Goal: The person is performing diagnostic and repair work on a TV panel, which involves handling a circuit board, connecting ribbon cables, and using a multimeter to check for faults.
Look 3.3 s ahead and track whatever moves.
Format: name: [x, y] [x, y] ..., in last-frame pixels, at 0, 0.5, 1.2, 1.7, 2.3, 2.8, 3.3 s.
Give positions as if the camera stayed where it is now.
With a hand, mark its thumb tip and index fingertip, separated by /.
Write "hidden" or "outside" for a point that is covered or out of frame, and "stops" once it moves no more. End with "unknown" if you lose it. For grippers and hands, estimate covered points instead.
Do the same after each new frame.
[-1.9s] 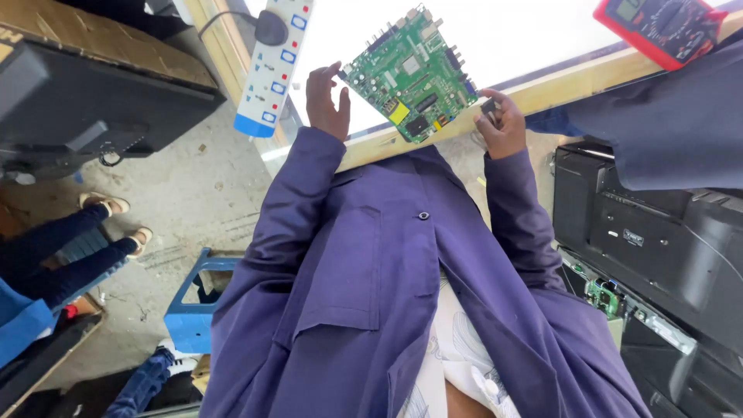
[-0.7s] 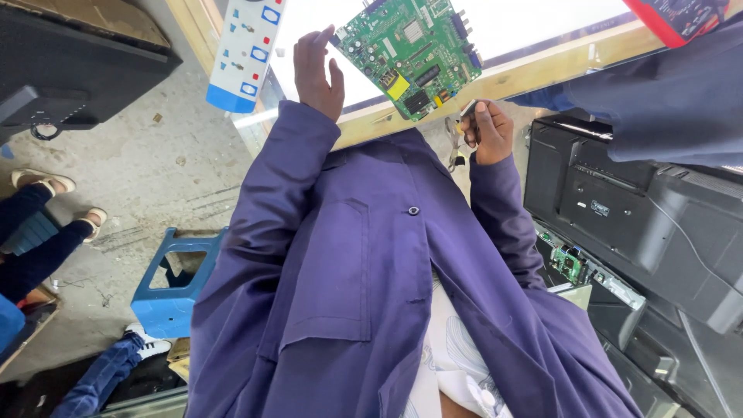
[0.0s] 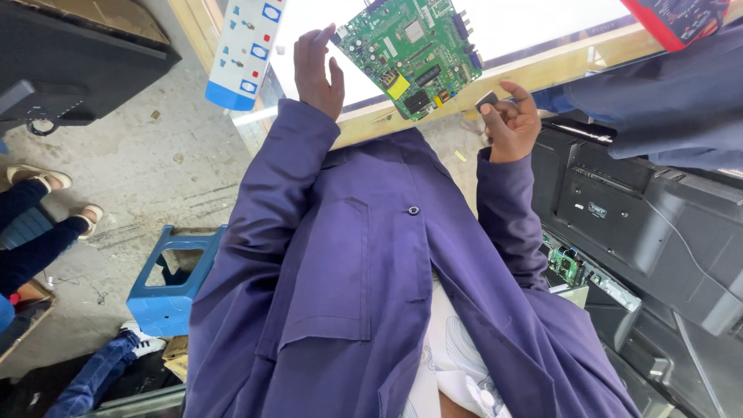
small sensor with white wire: [488, 107] [484, 78] [533, 96] [535, 96] [536, 95] hidden hidden
left hand: [327, 57]/[333, 28] [324, 56]/[331, 30] [322, 58]/[329, 32] [322, 57]/[328, 32] [326, 60]/[332, 32] [329, 69]/[335, 33] [326, 73]/[334, 37]
right hand: [485, 104]/[502, 85] [480, 76]/[478, 71] [471, 72]/[470, 69] [468, 70]/[470, 71] [469, 75]/[469, 78] [468, 75]/[467, 69] [462, 87]/[461, 80]

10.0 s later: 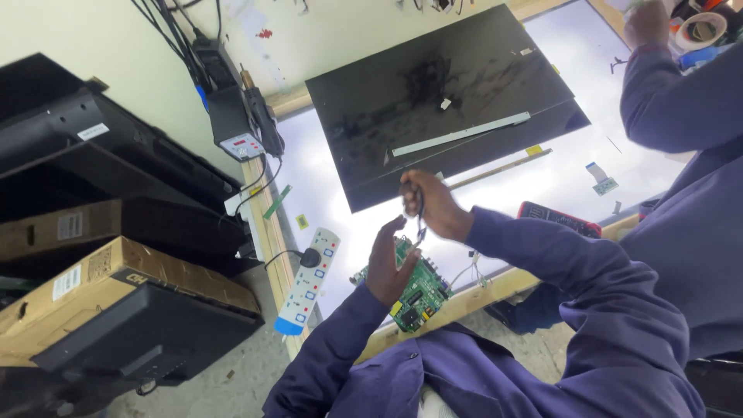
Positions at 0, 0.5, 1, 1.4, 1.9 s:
black cable with yellow tag: [419, 207] [397, 147] [399, 194] [385, 210] [379, 181]
left hand: [411, 249]/[397, 223] [377, 182]/[380, 170] [391, 192]/[386, 173] [398, 197]/[393, 197] [391, 180]/[385, 173]
right hand: [415, 170]/[406, 177] [390, 146]/[388, 143] [372, 167]/[367, 187] [376, 188]/[366, 203] [383, 199]/[373, 187]

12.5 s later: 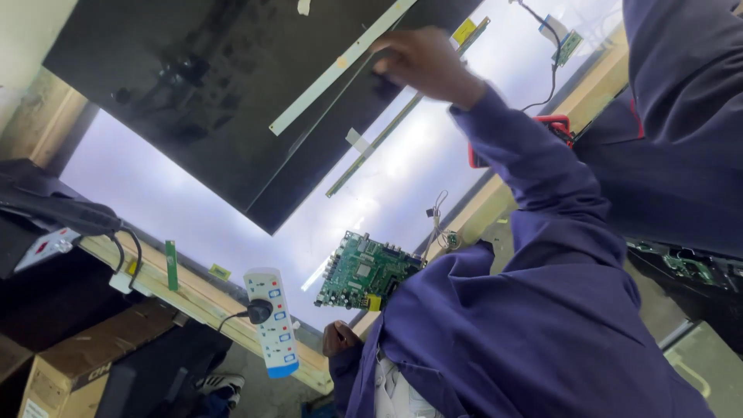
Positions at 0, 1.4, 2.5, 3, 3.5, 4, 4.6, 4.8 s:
black cable with end connectors: [383, 64] [551, 190] [458, 384] [428, 339] [405, 335] [404, 350] [386, 326] [405, 330]
left hand: [336, 324]/[344, 331] [337, 345]/[352, 347] [370, 356]/[367, 331] [403, 348]/[396, 335] [415, 340]/[411, 332] [392, 345]/[394, 339] [375, 328]/[381, 315] [370, 314]/[371, 306]
right hand: [383, 58]/[375, 43] [554, 210]/[553, 209] [493, 377]/[489, 368] [481, 298]/[483, 286] [400, 346]/[399, 333] [399, 337]/[397, 335] [386, 323]/[385, 323] [386, 300]/[384, 301]

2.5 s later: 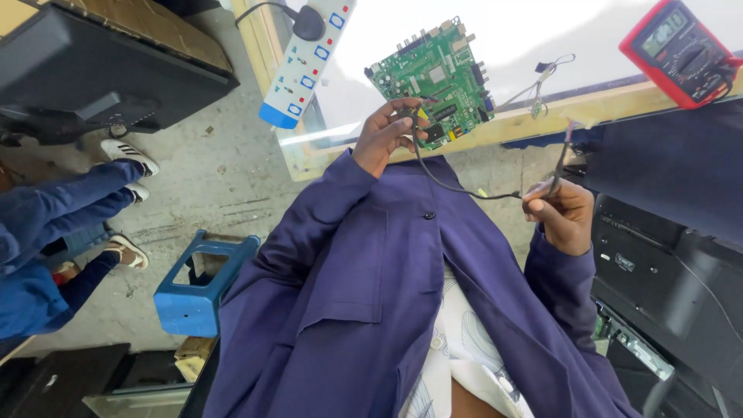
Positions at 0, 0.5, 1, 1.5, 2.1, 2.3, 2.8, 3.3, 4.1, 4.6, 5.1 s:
black cable with end connectors: [482, 196] [467, 152] [447, 135] [447, 138] [445, 104] [456, 125] [446, 116] [442, 114] [442, 115] [443, 115] [451, 115]
left hand: [411, 119]/[418, 100] [436, 147]/[435, 131] [447, 150]/[446, 143] [443, 122]/[444, 122] [437, 95]/[443, 94] [426, 92]/[432, 87] [419, 94]/[431, 82] [418, 93]/[429, 82] [419, 95]/[429, 85] [418, 95]/[429, 82] [418, 93]/[429, 76]
right hand: [530, 201]/[526, 196] [508, 175]/[509, 172] [440, 137]/[449, 124] [449, 125]/[452, 119] [447, 102]/[451, 98] [458, 85]/[459, 81] [451, 74]/[449, 71] [449, 72]/[447, 70] [447, 72]/[444, 69] [445, 72]/[449, 64] [449, 78]/[457, 67]

